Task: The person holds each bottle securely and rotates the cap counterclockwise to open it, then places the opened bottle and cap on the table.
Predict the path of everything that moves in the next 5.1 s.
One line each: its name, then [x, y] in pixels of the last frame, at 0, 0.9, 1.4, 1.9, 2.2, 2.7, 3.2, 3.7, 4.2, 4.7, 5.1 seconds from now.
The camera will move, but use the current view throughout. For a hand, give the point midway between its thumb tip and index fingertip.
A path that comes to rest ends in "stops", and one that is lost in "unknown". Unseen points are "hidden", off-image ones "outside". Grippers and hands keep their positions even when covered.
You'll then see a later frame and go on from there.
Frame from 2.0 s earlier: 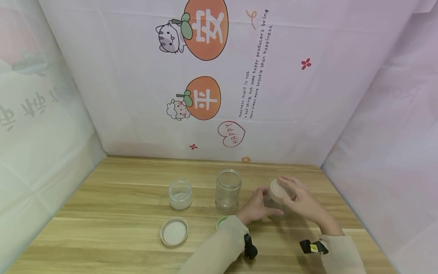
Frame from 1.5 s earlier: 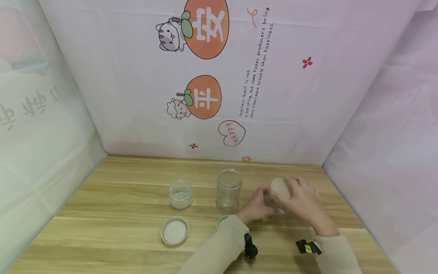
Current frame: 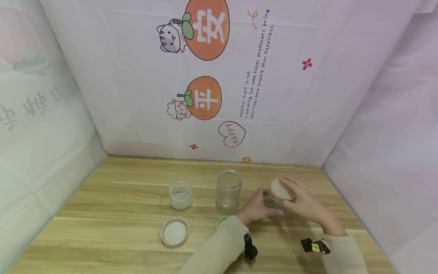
beige jar lid: [282, 190] [282, 189] [282, 189] [282, 189] [282, 189] [282, 189] [282, 189] [283, 188] [285, 187] [291, 192] [298, 197]
right hand: [286, 189] [282, 183] [282, 184] [285, 186] [286, 188] [282, 186] [281, 186] [282, 185] [283, 184] [289, 188] [295, 194]

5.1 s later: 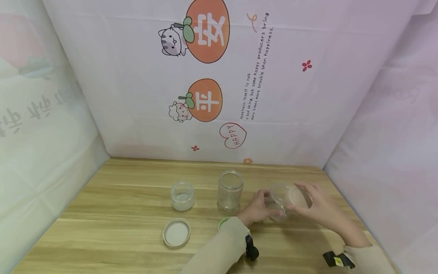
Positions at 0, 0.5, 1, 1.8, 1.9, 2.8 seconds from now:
beige jar lid: [299, 198] [304, 207] [305, 218] [292, 234] [291, 236] [288, 239]
right hand: [296, 195] [303, 205] [305, 216] [299, 231] [298, 232] [292, 236]

